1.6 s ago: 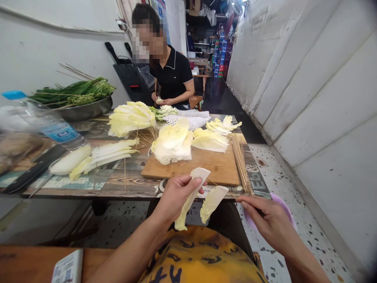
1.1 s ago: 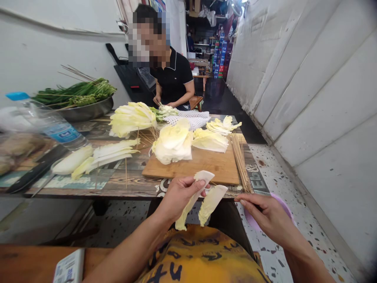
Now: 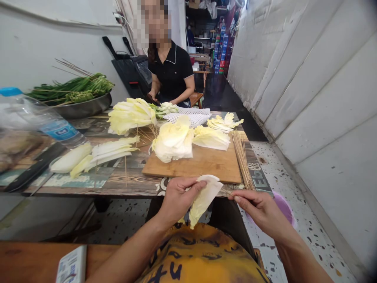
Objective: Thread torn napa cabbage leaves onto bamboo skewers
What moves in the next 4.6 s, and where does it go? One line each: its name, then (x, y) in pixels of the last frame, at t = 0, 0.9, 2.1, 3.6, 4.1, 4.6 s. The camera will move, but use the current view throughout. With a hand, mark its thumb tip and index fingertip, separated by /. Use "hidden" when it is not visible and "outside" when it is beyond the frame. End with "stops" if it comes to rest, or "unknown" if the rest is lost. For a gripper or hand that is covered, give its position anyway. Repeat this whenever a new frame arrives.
bamboo skewer: (225, 195) (208, 187) (204, 183) (250, 194) (239, 192) (238, 192)
short napa cabbage leaf: (206, 200) (212, 168) (211, 168) (238, 194) (225, 201) (224, 201)
long napa cabbage leaf: (199, 191) (205, 163) (204, 164) (224, 188) (211, 194) (210, 195)
narrow napa cabbage leaf: hidden hidden hidden (220, 153) (204, 176) (204, 178)
left hand: (206, 184)/(210, 184) (195, 189)/(202, 175) (192, 187)/(199, 171) (221, 158)/(218, 156) (219, 165)/(216, 163) (218, 167)/(216, 167)
right hand: (235, 198)/(228, 199) (219, 192)/(214, 189) (212, 185)/(208, 187) (254, 200)/(250, 203) (244, 200)/(244, 213) (243, 200)/(242, 212)

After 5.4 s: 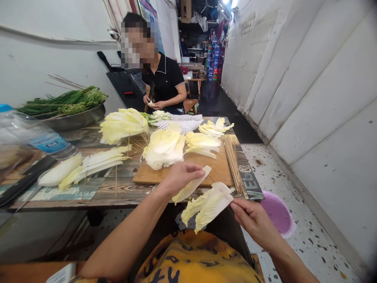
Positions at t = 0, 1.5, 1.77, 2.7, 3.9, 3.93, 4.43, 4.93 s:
bamboo skewer: (226, 196) (232, 200) (236, 200) (235, 197) (232, 200) stops
short napa cabbage leaf: (213, 207) (217, 209) (220, 206) (219, 205) (216, 211) (216, 211) (217, 212) (214, 215)
long napa cabbage leaf: (199, 204) (203, 200) (206, 198) (206, 196) (202, 203) (202, 203) (202, 204) (199, 207)
narrow napa cabbage leaf: (192, 185) (200, 192) (205, 190) (207, 187) (202, 193) (202, 193) (201, 195) (198, 199)
thin napa cabbage leaf: hidden hidden (211, 155) (199, 173) (199, 178) (199, 178) (201, 180) (201, 183)
left hand: (206, 173)/(205, 174) (208, 182)/(213, 181) (211, 160)/(215, 158) (211, 164)/(211, 171) (211, 171)/(212, 178) (211, 172)/(212, 178) (213, 174)/(215, 179) (212, 178)/(213, 183)
right hand: (231, 204)/(232, 216) (235, 205)/(237, 218) (239, 207)/(237, 218) (238, 203)/(239, 215) (235, 206)/(235, 219) stops

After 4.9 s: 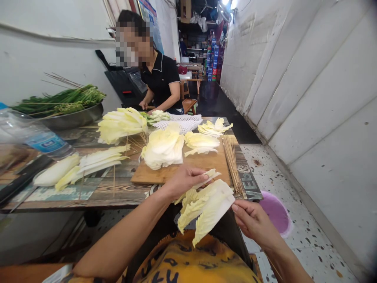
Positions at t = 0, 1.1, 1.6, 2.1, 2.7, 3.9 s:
short napa cabbage leaf: (213, 215) (219, 203) (222, 203) (222, 202) (222, 204) (212, 214)
long napa cabbage leaf: (198, 208) (209, 196) (211, 195) (211, 194) (211, 195) (199, 204)
narrow napa cabbage leaf: (197, 199) (209, 187) (210, 186) (210, 186) (211, 187) (198, 195)
thin napa cabbage leaf: (200, 183) (208, 180) (210, 179) (210, 178) (210, 179) (199, 187)
thin cabbage strip: hidden hidden hidden (211, 153) (203, 158) (203, 158)
pale yellow napa cabbage leaf: hidden hidden hidden hidden (213, 142) (191, 184)
left hand: (211, 178)/(212, 183) (208, 153)/(208, 151) (201, 148)/(200, 150) (208, 152)/(209, 153) (213, 143)/(213, 145) (206, 176)/(210, 177)
right hand: (232, 205)/(236, 219) (236, 205)/(236, 216) (238, 204)/(234, 211) (238, 204)/(237, 215) (240, 204)/(239, 215) (230, 206)/(232, 219)

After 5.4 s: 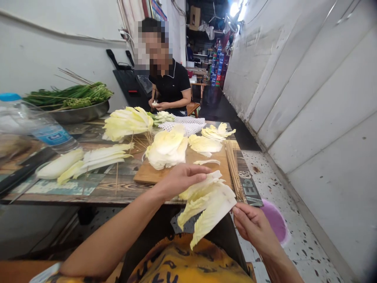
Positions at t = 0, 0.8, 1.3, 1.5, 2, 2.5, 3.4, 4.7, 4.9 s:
bamboo skewer: (232, 204) (228, 201) (226, 201) (216, 197) (253, 169) (253, 158) (212, 200) (202, 195) (201, 194)
short napa cabbage leaf: (212, 218) (209, 207) (212, 201) (212, 190) (232, 167) (243, 153) (210, 180) stops
long napa cabbage leaf: (199, 206) (211, 190) (221, 179) (217, 177) (227, 156) (248, 143) (204, 175) stops
narrow napa cabbage leaf: (201, 194) (210, 182) (215, 174) (211, 175) (225, 147) (214, 157) (201, 170) (199, 172) (197, 172)
thin napa cabbage leaf: (201, 188) (207, 178) (211, 171) (206, 170) (224, 140) (211, 152) (196, 167) (196, 166) (193, 170)
thin cabbage strip: (207, 162) (207, 162) (207, 162) (207, 162) (207, 162) (209, 154) hidden hidden hidden
pale yellow napa cabbage leaf: (200, 184) (205, 175) (206, 176) (200, 174) (227, 135) (211, 149) (191, 167) (192, 166) (188, 171)
left hand: (208, 175)/(212, 173) (204, 181)/(210, 177) (202, 183)/(207, 183) (197, 179)/(202, 174) (186, 182)/(190, 174) (203, 158)/(207, 149) (201, 198)/(203, 177) (194, 192)/(197, 172) (174, 182)/(178, 166)
right hand: (233, 207)/(235, 221) (230, 209)/(221, 207) (232, 212)/(221, 200) (222, 208)/(213, 197) (254, 174)/(247, 175) (252, 164)/(248, 162) (222, 204)/(217, 203) (207, 196)/(205, 199) (206, 197)/(205, 201)

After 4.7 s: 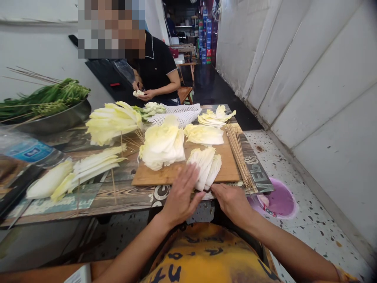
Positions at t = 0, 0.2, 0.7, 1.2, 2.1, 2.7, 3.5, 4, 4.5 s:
bamboo skewer: (209, 189) (207, 189) (208, 188) (212, 191) (211, 190) (212, 188) (224, 191) (229, 190) (228, 197)
short napa cabbage leaf: (214, 171) (213, 172) (214, 171) (219, 174) (218, 173) (218, 174) (223, 179) (221, 186) (221, 196)
long napa cabbage leaf: (207, 167) (205, 169) (207, 167) (211, 171) (210, 170) (209, 171) (215, 174) (214, 177) (213, 190)
narrow napa cabbage leaf: (201, 165) (199, 166) (201, 166) (205, 168) (204, 167) (203, 167) (209, 170) (207, 169) (206, 181)
thin napa cabbage leaf: (196, 160) (194, 164) (196, 162) (199, 164) (198, 164) (196, 163) (199, 167) (188, 168) (191, 169)
pale yellow napa cabbage leaf: (192, 160) (189, 166) (191, 162) (194, 163) (192, 165) (188, 165) (190, 173) (146, 226) (168, 205)
left hand: (198, 189)/(199, 168) (175, 183)/(174, 167) (194, 188)/(201, 173) (190, 187)/(202, 175) (188, 184)/(195, 176) (191, 188)/(192, 185) (186, 186)/(181, 173) (143, 172)/(139, 168) (185, 172)/(187, 164)
right hand: (214, 189)/(212, 193) (213, 191)/(212, 194) (213, 191)/(210, 192) (220, 194)/(214, 195) (218, 192)/(215, 195) (220, 194)/(212, 192) (231, 197)/(222, 191) (236, 196)/(226, 192) (237, 202)/(225, 197)

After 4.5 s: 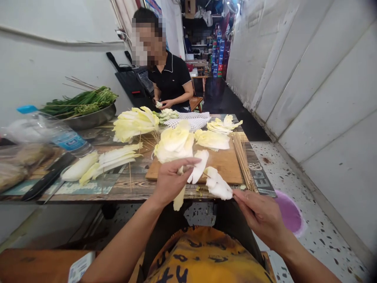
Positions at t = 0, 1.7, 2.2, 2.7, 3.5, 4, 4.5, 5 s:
bamboo skewer: (231, 193) (215, 194) (233, 181) (240, 181) (229, 199) stops
short napa cabbage leaf: (225, 191) (218, 178) (224, 173) (222, 184) (218, 224) (216, 222) (213, 215) (216, 224)
long napa cabbage leaf: (218, 186) (210, 176) (216, 166) (215, 175) (203, 228) (198, 226) (198, 218) (200, 228)
narrow napa cabbage leaf: (212, 178) (203, 171) (208, 160) (213, 167) (200, 206) (199, 211) hidden hidden
thin napa cabbage leaf: (200, 165) (194, 171) (201, 155) (208, 159) hidden hidden hidden hidden
pale yellow napa cabbage leaf: (180, 193) (160, 207) (173, 229) (173, 241) (186, 194) (189, 196) (188, 198) (190, 204)
left hand: (195, 167)/(198, 160) (191, 195)/(204, 187) (185, 195)/(186, 183) (194, 210)/(196, 213) (205, 190)/(206, 192) (211, 195)/(211, 197) (208, 193)/(208, 195) (205, 192)/(204, 195)
right hand: (239, 198)/(228, 192) (223, 196)/(217, 193) (238, 187)/(233, 181) (242, 191)/(235, 181) (231, 208)/(221, 200) (230, 210)/(218, 203) stops

